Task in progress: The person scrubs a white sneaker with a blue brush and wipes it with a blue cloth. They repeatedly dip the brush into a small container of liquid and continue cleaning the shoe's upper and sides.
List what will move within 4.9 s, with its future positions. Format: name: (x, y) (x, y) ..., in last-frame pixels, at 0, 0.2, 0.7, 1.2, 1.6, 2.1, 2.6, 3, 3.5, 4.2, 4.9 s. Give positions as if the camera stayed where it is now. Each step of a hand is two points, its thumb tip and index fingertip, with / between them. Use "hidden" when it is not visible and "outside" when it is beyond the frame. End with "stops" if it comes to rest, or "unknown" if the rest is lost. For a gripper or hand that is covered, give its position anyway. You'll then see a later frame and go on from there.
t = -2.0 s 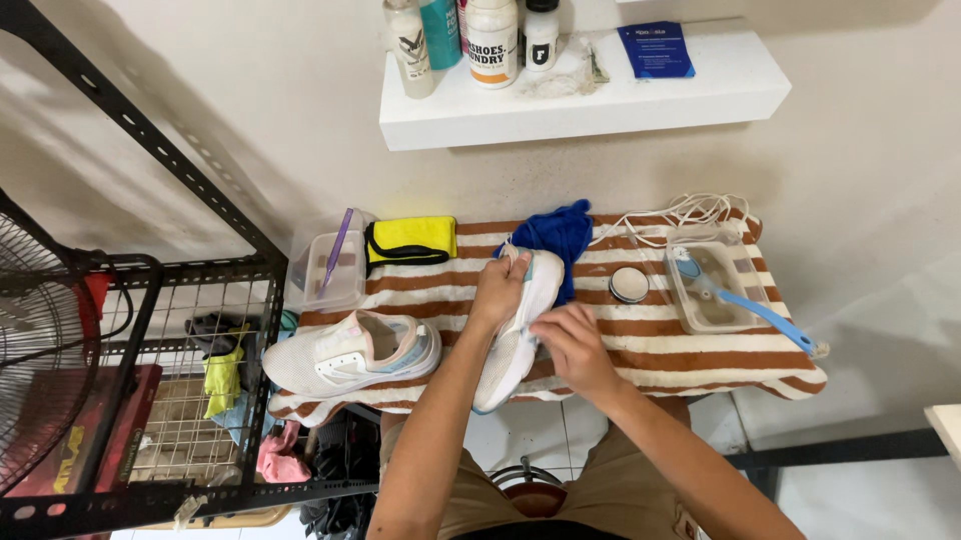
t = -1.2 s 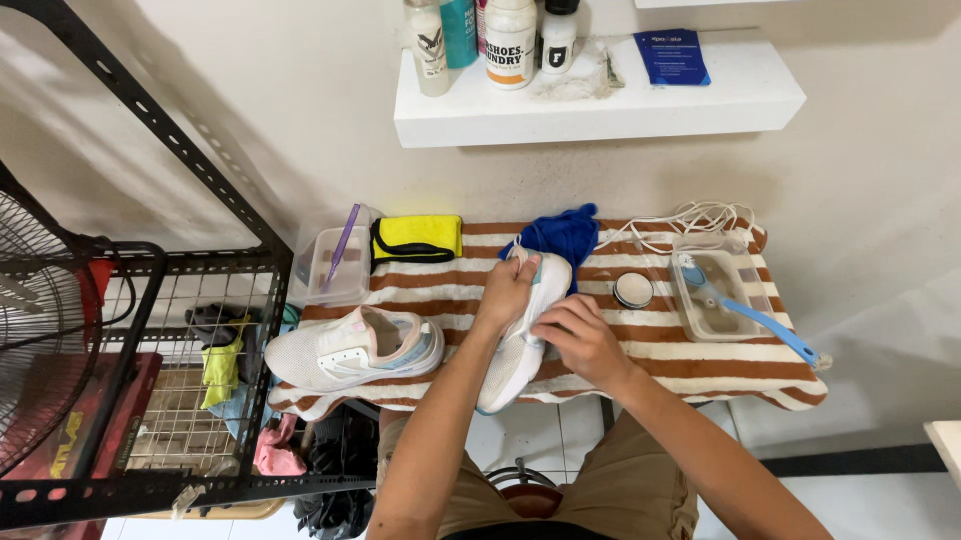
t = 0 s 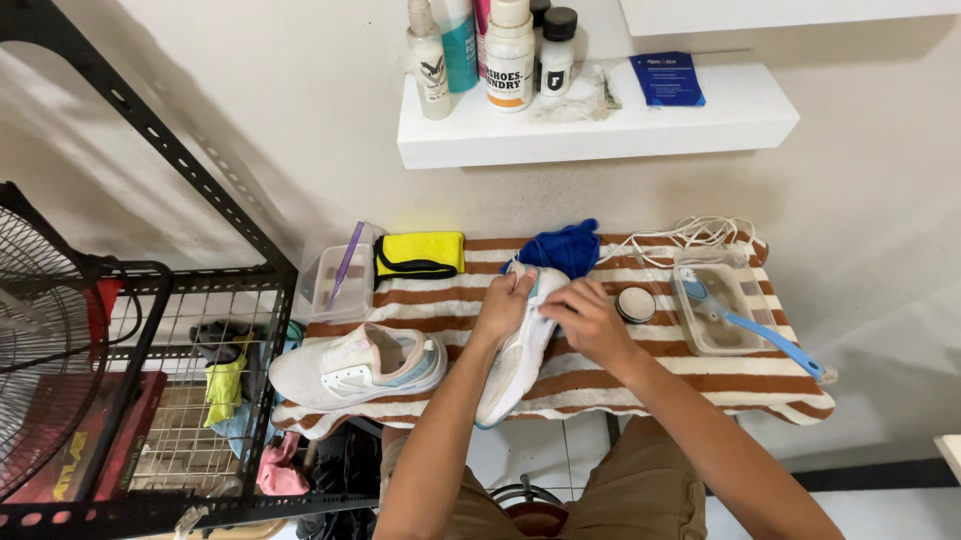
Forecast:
white sneaker with light blue trim: (521, 348) (520, 346) (520, 347) (517, 345) (518, 346) (520, 347) (521, 346) (520, 345) (521, 345) (523, 346) (557, 270)
small white cleaning pad: (541, 312) (528, 350) (541, 324) (521, 382) (556, 293) (550, 304) (555, 307) (539, 331) (559, 292) (555, 309) (594, 242)
left hand: (532, 272)/(537, 295) (528, 273)/(532, 295) (530, 271)/(534, 295) (523, 271)/(529, 293) (526, 271)/(532, 293) (528, 271)/(535, 293) (531, 272)/(536, 295) (529, 272)/(534, 295) (533, 273)/(535, 296) (532, 272)/(535, 297) (549, 252)/(542, 272)
right hand: (547, 306)/(542, 313) (531, 344)/(523, 351) (553, 320)/(543, 324) (530, 382)/(518, 383) (571, 292)/(560, 293) (558, 300)/(549, 303) (566, 304)/(558, 306) (550, 333)/(540, 336) (567, 287)/(561, 293) (559, 303)/(552, 307) (604, 247)/(594, 247)

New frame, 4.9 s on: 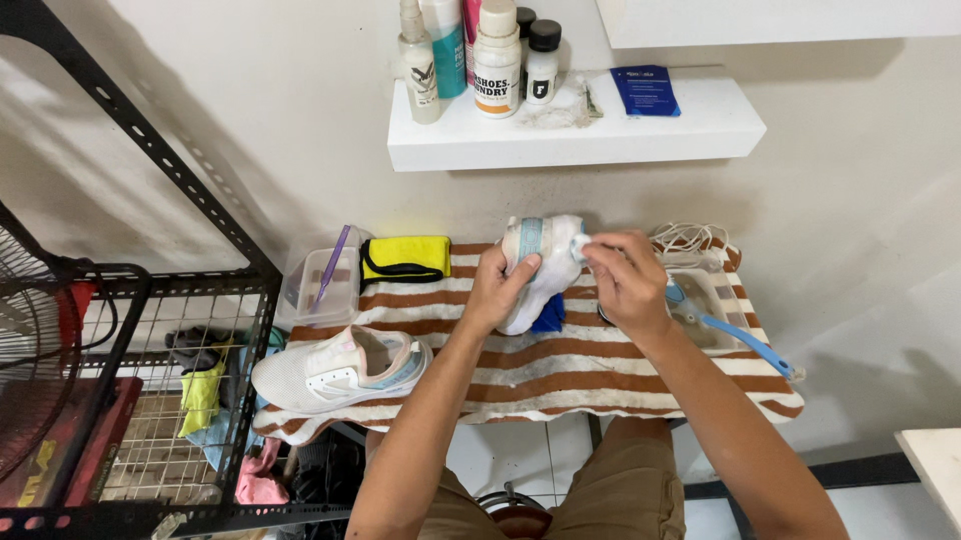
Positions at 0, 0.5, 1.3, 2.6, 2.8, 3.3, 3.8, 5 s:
white sneaker with light blue trim: (544, 273) (559, 304) (570, 308) (552, 314) (557, 313) (557, 310) (541, 305) (525, 301)
small white cleaning pad: (580, 246) (578, 293) (589, 276) hidden hidden hidden hidden hidden
left hand: (535, 256)/(529, 275) (560, 273)/(552, 304) (562, 284)/(536, 322) (551, 270)/(536, 314) (552, 271)/(538, 314) (548, 266)/(535, 309) (531, 258)/(521, 304) (514, 245)/(507, 286)
right hand: (588, 250)/(579, 250) (578, 301)/(572, 299) (605, 279)/(597, 282) (576, 301)/(579, 301) (590, 283)/(589, 284) (584, 287)/(587, 290) (569, 301)/(568, 302) (550, 309)/(548, 311)

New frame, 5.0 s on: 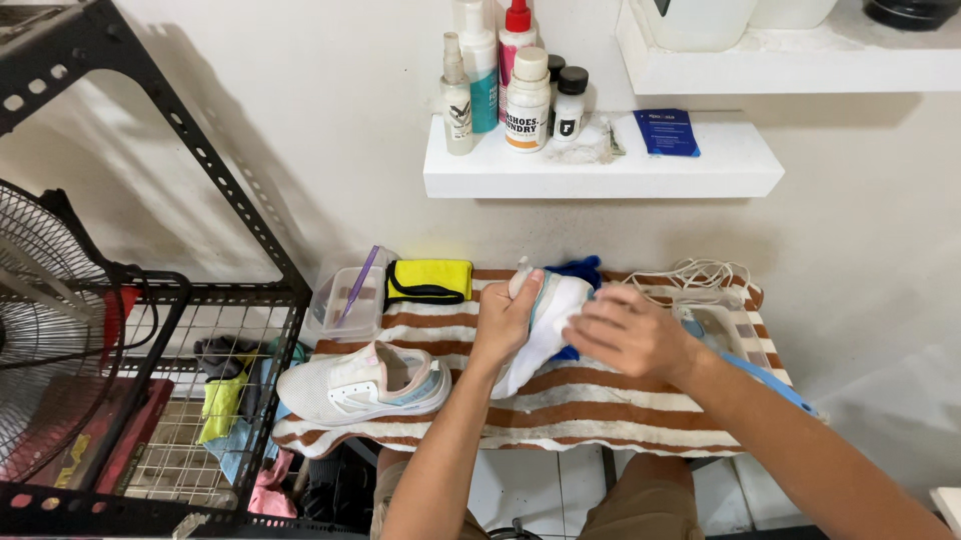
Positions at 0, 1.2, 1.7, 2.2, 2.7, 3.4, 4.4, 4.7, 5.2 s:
small white cleaning pad: hidden (579, 293) (568, 309) (559, 324) (550, 339) (560, 313) hidden hidden (585, 289)
left hand: (535, 272)/(526, 311) (537, 280)/(529, 321) (540, 282)/(530, 325) (537, 282)/(525, 323) (532, 264)/(529, 299) (533, 257)/(530, 288) (538, 264)/(535, 297) (541, 263)/(536, 297) (538, 271)/(533, 308)
right hand: (568, 336)/(566, 338) (588, 296)/(583, 298) (581, 307)/(583, 310) (573, 332)/(565, 329) (554, 343)/(555, 352) (567, 312)/(567, 323) (575, 290)/(581, 298) (567, 304)/(571, 309) (598, 285)/(590, 292)

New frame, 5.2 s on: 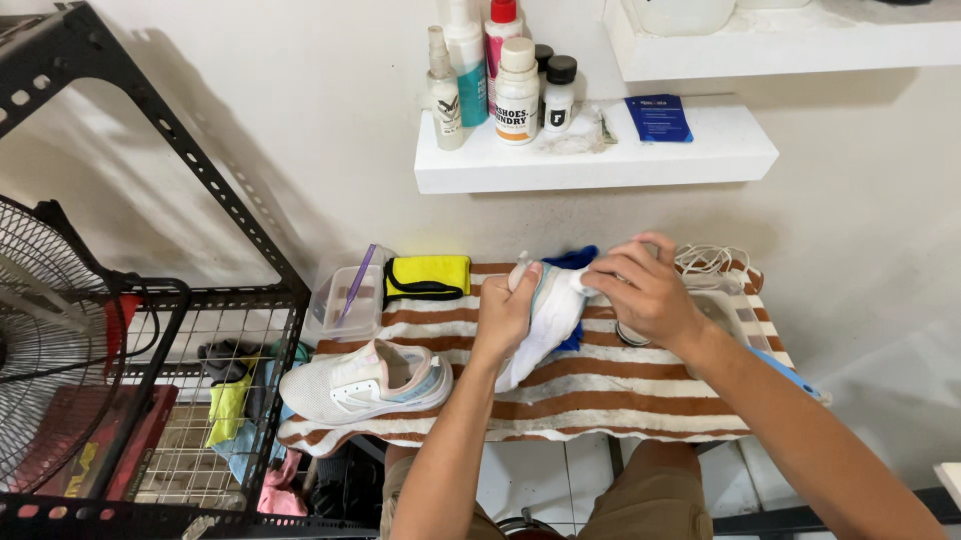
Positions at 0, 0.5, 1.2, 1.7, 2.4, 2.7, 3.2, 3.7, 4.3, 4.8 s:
small white cleaning pad: (581, 280) (581, 283) (572, 321) (577, 328) (577, 319) (576, 316) (576, 310) (588, 295) hidden hidden
left hand: (534, 264)/(530, 301) (526, 278)/(524, 318) (521, 288)/(513, 330) (526, 287)/(518, 329) (531, 291)/(520, 333) (534, 290)/(525, 334) (535, 293)/(525, 338) (534, 292)/(523, 336) (530, 278)/(523, 316) (530, 273)/(527, 311)
right hand: (594, 276)/(586, 284) (595, 276)/(581, 284) (586, 318)/(575, 324) (588, 328)/(577, 334) (569, 352)/(561, 355) (573, 340)/(564, 345) (597, 306)/(578, 315) (613, 292)/(590, 301) (568, 348)/(568, 351) (564, 347)/(562, 351)

